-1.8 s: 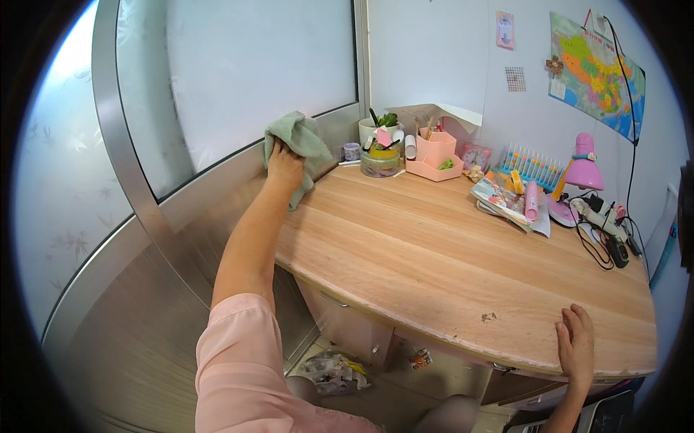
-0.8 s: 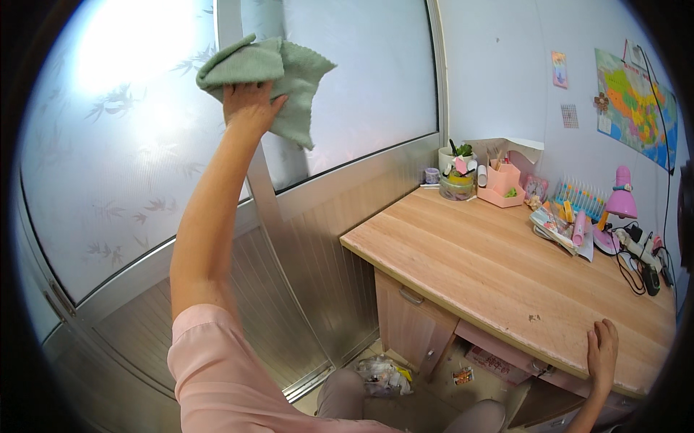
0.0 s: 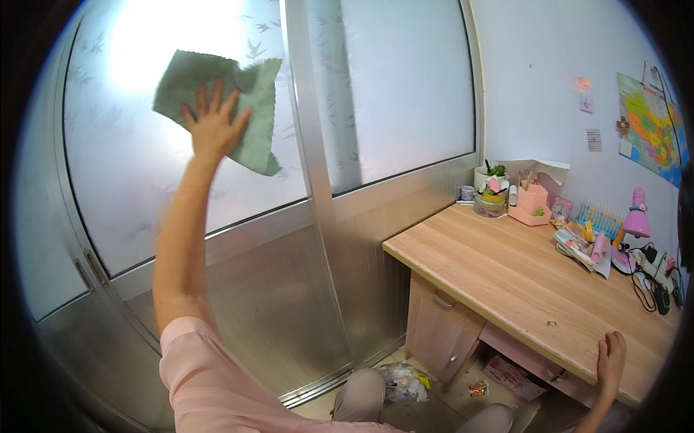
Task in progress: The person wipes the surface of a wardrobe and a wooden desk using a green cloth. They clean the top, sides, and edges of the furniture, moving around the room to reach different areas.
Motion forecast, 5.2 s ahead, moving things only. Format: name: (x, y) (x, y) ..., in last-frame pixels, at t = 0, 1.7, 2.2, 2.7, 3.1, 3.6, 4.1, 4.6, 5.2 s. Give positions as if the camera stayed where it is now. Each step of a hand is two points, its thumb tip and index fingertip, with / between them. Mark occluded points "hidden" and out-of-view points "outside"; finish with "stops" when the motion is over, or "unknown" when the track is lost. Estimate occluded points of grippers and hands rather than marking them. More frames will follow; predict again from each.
green cleaning cloth: (220, 106) (145, 227) (215, 232) (178, 250) (278, 263) (223, 285) (220, 316) (256, 326) (194, 336)
left hand: (254, 122)/(240, 95) (170, 217)/(122, 210) (237, 242)/(218, 213) (209, 251)/(187, 229) (289, 281)/(285, 254) (250, 282)/(233, 268) (239, 315)/(216, 301) (277, 318)/(262, 308) (204, 330)/(202, 332)

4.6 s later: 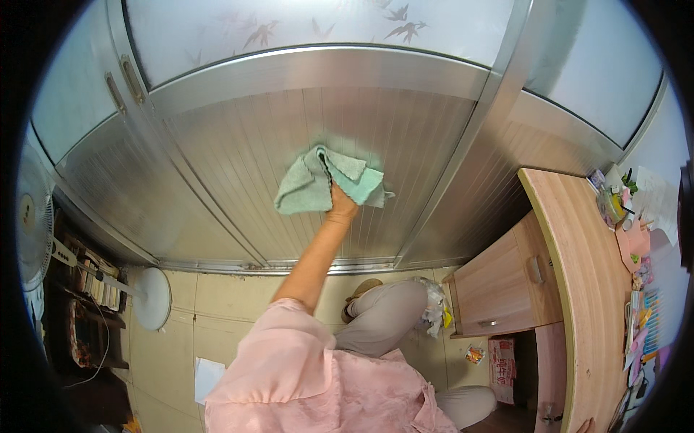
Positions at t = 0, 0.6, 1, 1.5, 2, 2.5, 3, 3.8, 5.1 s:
green cleaning cloth: (327, 181) (245, 169) (281, 211) (314, 232) (250, 219) (377, 227) (409, 171) (496, 157) (578, 343)
left hand: (356, 182)/(345, 163) (260, 166)/(257, 167) (288, 200)/(285, 203) (309, 224)/(322, 219) (246, 199)/(249, 192) (372, 242)/(386, 235) (411, 202)/(423, 186) (479, 178)/(491, 168) (574, 361)/(589, 342)

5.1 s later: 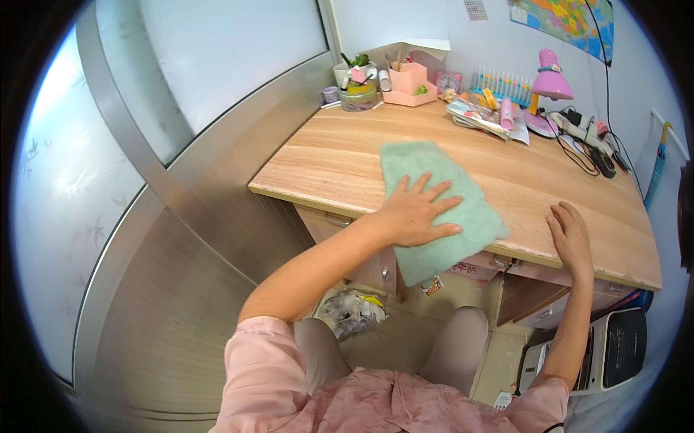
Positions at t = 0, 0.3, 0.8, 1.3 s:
green cleaning cloth: (436, 208) (301, 165) (458, 198) (476, 193)
left hand: (450, 222)/(448, 191) (325, 160)/(309, 154) (457, 173)/(450, 161) (383, 162)/(380, 157)
right hand: (553, 218)/(557, 209) (550, 218)/(554, 209) (551, 215)/(557, 203) (482, 209)/(484, 188)

